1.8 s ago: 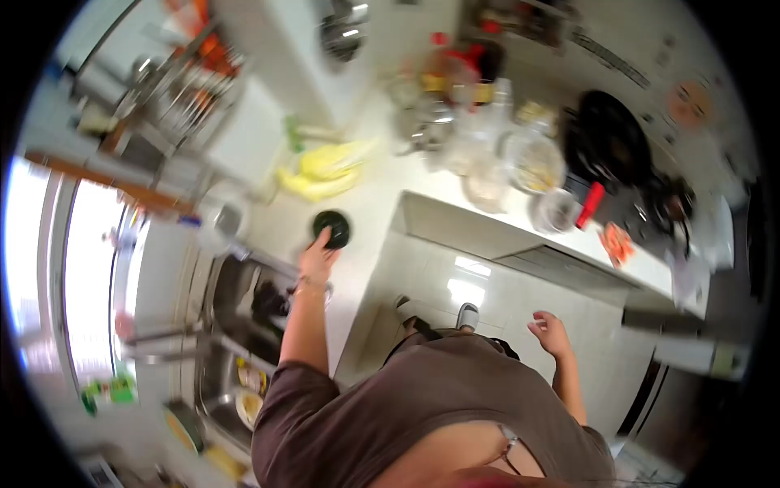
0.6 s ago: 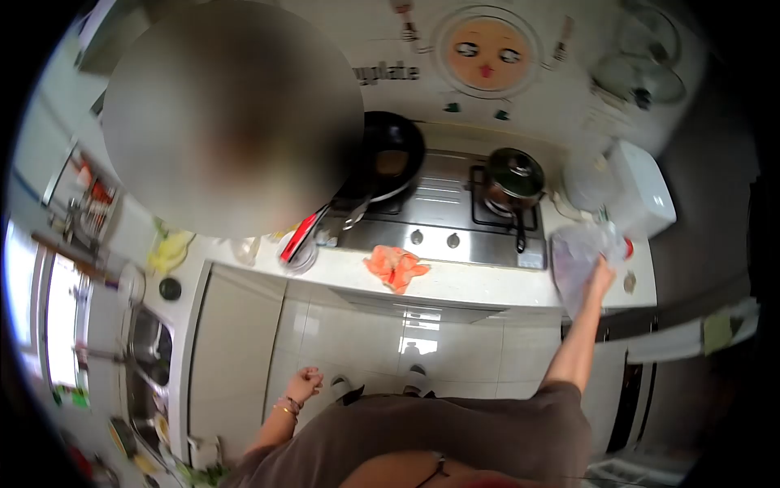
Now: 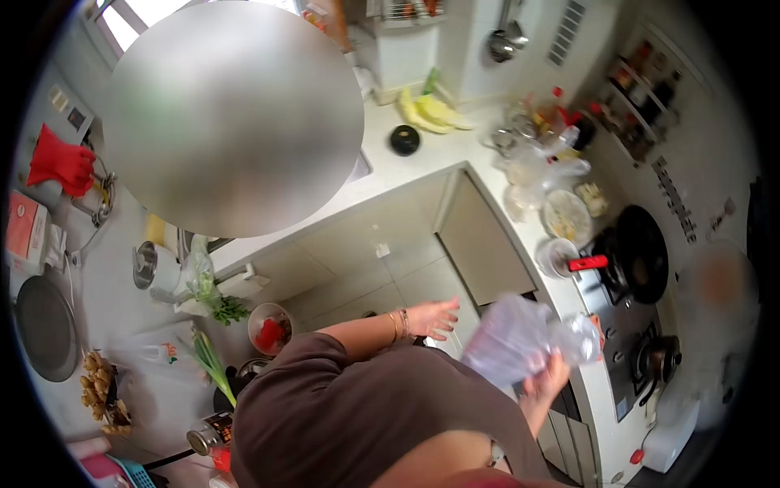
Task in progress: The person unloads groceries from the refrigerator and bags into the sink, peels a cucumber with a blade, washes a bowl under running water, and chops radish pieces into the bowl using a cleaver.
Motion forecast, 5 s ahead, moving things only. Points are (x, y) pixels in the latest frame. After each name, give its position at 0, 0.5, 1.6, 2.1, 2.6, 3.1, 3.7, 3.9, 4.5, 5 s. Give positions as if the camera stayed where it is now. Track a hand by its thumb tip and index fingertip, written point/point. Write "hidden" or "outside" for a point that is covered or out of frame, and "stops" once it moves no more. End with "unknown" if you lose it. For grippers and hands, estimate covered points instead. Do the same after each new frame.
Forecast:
white translucent plastic bag: (518, 339) (300, 176) (301, 151) (285, 161) (282, 157) (275, 179) (238, 233) (253, 227) (302, 181) (286, 143)
clear pink-stained plastic bag: hidden hidden hidden (280, 126) (269, 134) (284, 116) (315, 148) (312, 146) (288, 136) (282, 122)
dark red piece of meat: hidden hidden hidden hidden hidden (263, 104) (263, 104) (263, 104) (268, 125) hidden
left hand: (454, 296)/(456, 306) (279, 192)/(300, 192) (268, 118)/(276, 114) (270, 136)/(269, 143) (267, 148)/(265, 156) (249, 158)/(245, 160) (221, 220)/(222, 229) (236, 222)/(233, 222) (296, 158)/(289, 164) (273, 125)/(272, 128)
right hand: (554, 351)/(559, 339) (299, 127)/(296, 125) (318, 142)/(296, 159) (302, 151)/(286, 165) (297, 142)/(282, 153) (269, 147)/(269, 146) (319, 166)/(317, 161) (313, 159)/(313, 159) (282, 100)/(282, 104) (291, 118)/(292, 120)

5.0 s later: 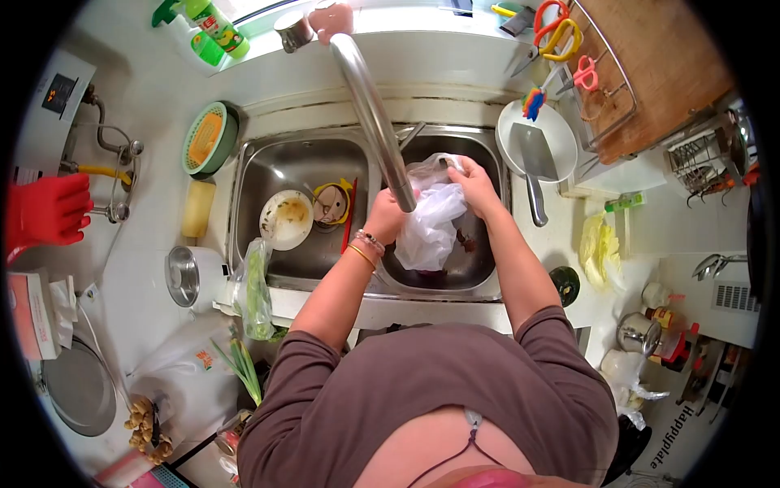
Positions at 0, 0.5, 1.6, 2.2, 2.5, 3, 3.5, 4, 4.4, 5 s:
white translucent plastic bag: (429, 229) (415, 232) (380, 248) (350, 307) (337, 331) (314, 356) (283, 399) (309, 456) (322, 463) (308, 465)
clear pink-stained plastic bag: (433, 173) (450, 177) (432, 189) (408, 249) (376, 268) (364, 297) (335, 331) (326, 337) (301, 321) (301, 321)
left hand: (421, 195)/(417, 198) (394, 200)/(405, 199) (365, 210)/(389, 207) (332, 282)/(339, 279) (312, 318)/(308, 309) (280, 350)/(275, 340) (250, 408)/(256, 391) (300, 475)/(298, 464) (323, 478)/(322, 475) (303, 473)/(307, 487)
right hand: (448, 171)/(447, 166) (462, 221)/(441, 222) (462, 182)/(463, 168) (433, 249)/(434, 244) (402, 273)/(386, 248) (359, 299)/(359, 298) (313, 347)/(304, 340) (299, 352)/(295, 348) (311, 346)/(306, 337) (327, 355)/(326, 345)

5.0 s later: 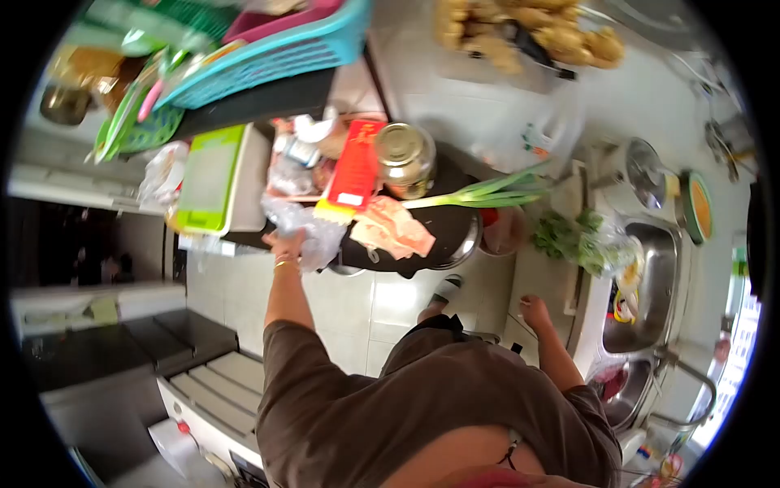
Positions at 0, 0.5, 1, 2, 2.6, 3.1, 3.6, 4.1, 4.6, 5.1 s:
cucumber: hidden hidden (617, 416) (602, 393) (622, 334) (642, 306) (650, 322) (662, 293) (653, 313) (657, 315)
curved steel faucet spout: (708, 400) (708, 400) (708, 400) (708, 400) (706, 413) (721, 355) stops
left hand: (299, 231)/(270, 231) (408, 228)/(403, 203) (599, 373)/(618, 363) (608, 376)/(605, 373) (633, 330)/(627, 338) (655, 303)/(649, 310) (672, 311)/(664, 324) (658, 302)/(657, 308) (672, 311)/(661, 323) (681, 310)/(670, 326)
right hand: (519, 305)/(523, 298) (536, 334)/(540, 324) (591, 439)/(593, 433) (598, 398)/(590, 400) (656, 422)/(663, 416) (655, 395)/(658, 391) (673, 302)/(665, 304) (654, 303)/(661, 296) (641, 418)/(645, 413) (675, 445)/(673, 440)

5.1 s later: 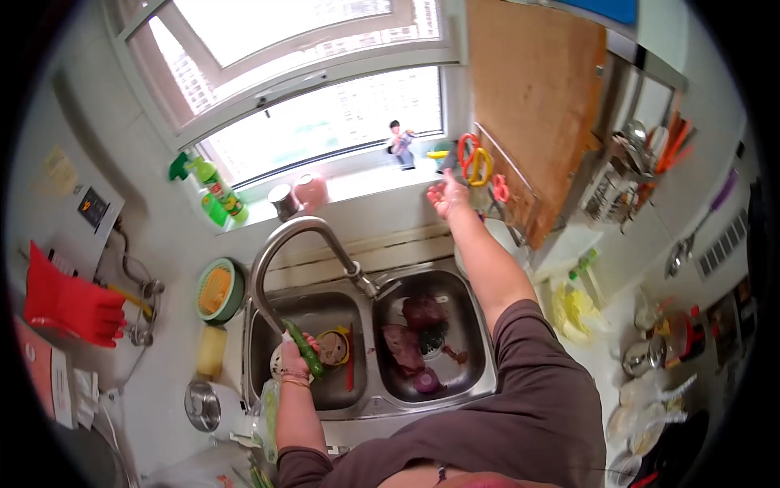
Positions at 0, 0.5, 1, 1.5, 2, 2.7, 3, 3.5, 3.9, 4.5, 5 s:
cucumber: (305, 349) (309, 368) (308, 350) (302, 365) (306, 379) (305, 386) (291, 380) (308, 383) (305, 390) stops
flat metal peeling blade: (446, 156) (420, 168) (389, 283) (384, 277) (309, 350) (298, 371) (309, 381) (329, 350) (297, 367) (318, 328) (334, 322)
steel faucet lever: (388, 288) (388, 288) (376, 295) (360, 290) stops
left hand: (284, 326)/(303, 334) (278, 337)/(298, 341) (293, 331)/(305, 335) (289, 348)/(306, 351) (294, 364)/(311, 366) (291, 366)/(308, 367) (289, 365)/(299, 367) (294, 368)/(311, 371) (295, 367)/(312, 370) (288, 372)/(303, 376) (292, 374)/(309, 380)
right hand: (447, 170)/(443, 181) (411, 192)/(412, 190) (397, 301)/(399, 295) (384, 300)/(386, 296) (310, 357)/(316, 353) (300, 377)/(300, 373) (312, 365)/(311, 371) (318, 362)/(324, 358) (299, 381)/(301, 375) (316, 341)/(321, 341) (330, 330)/(334, 330)

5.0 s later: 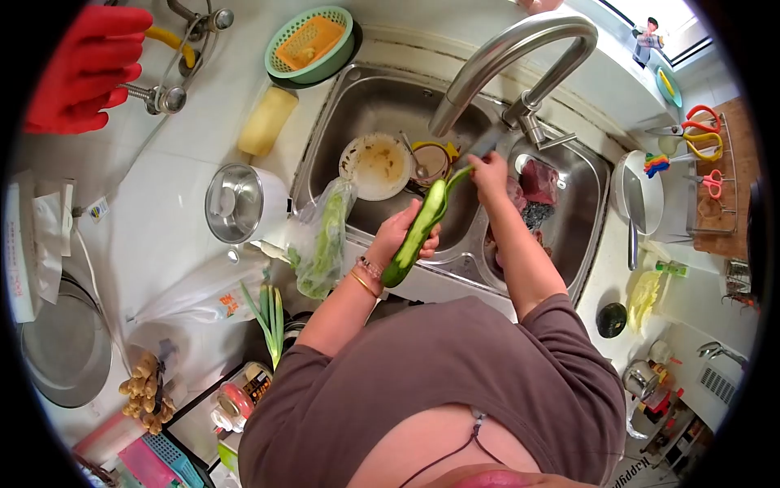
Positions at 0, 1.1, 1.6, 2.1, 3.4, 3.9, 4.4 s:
cucumber: (416, 233) (412, 229) (411, 220) (408, 224) (403, 244) (406, 221) (410, 223)
flat metal peeling blade: (480, 148) (432, 200) (448, 184) (478, 160) (416, 200) (491, 163) (497, 162)
left hand: (411, 198)/(433, 217) (408, 188)/(426, 198) (403, 188)/(421, 196) (403, 193)/(420, 201) (407, 184)/(421, 192) (399, 186)/(421, 198) (406, 188)/(423, 204)
right hand: (467, 154)/(471, 156) (424, 217)/(426, 208) (442, 196)/(445, 190) (465, 171)/(467, 169) (411, 218)/(414, 212) (475, 164)/(479, 164) (480, 161)/(484, 166)

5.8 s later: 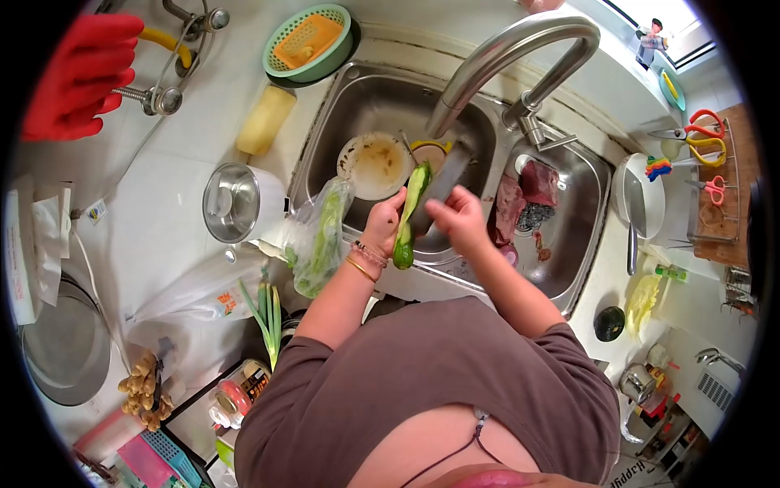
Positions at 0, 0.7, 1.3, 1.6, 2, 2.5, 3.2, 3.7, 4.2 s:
cucumber: (408, 217) (406, 219) (406, 222) (396, 227) (410, 229) (411, 238) (415, 197) (412, 197) (419, 184)
flat metal peeling blade: (442, 185) (455, 169) (491, 140) (423, 193) (484, 139) (456, 150) (464, 149) (477, 152) (468, 175)
left hand: (402, 186)/(421, 191) (400, 188)/(426, 201) (401, 190)/(435, 195) (400, 183)/(424, 197) (408, 197)/(440, 205) (426, 212)/(430, 207) (419, 204)/(413, 186) (408, 203)/(414, 184) (420, 190)/(409, 172)
right hand: (434, 199)/(437, 195) (446, 180)/(450, 179) (475, 144)/(481, 151) (414, 213)/(415, 206) (466, 145)/(470, 148) (448, 162)/(449, 161) (455, 157)/(457, 154) (463, 157)/(463, 155) (475, 175)/(461, 173)

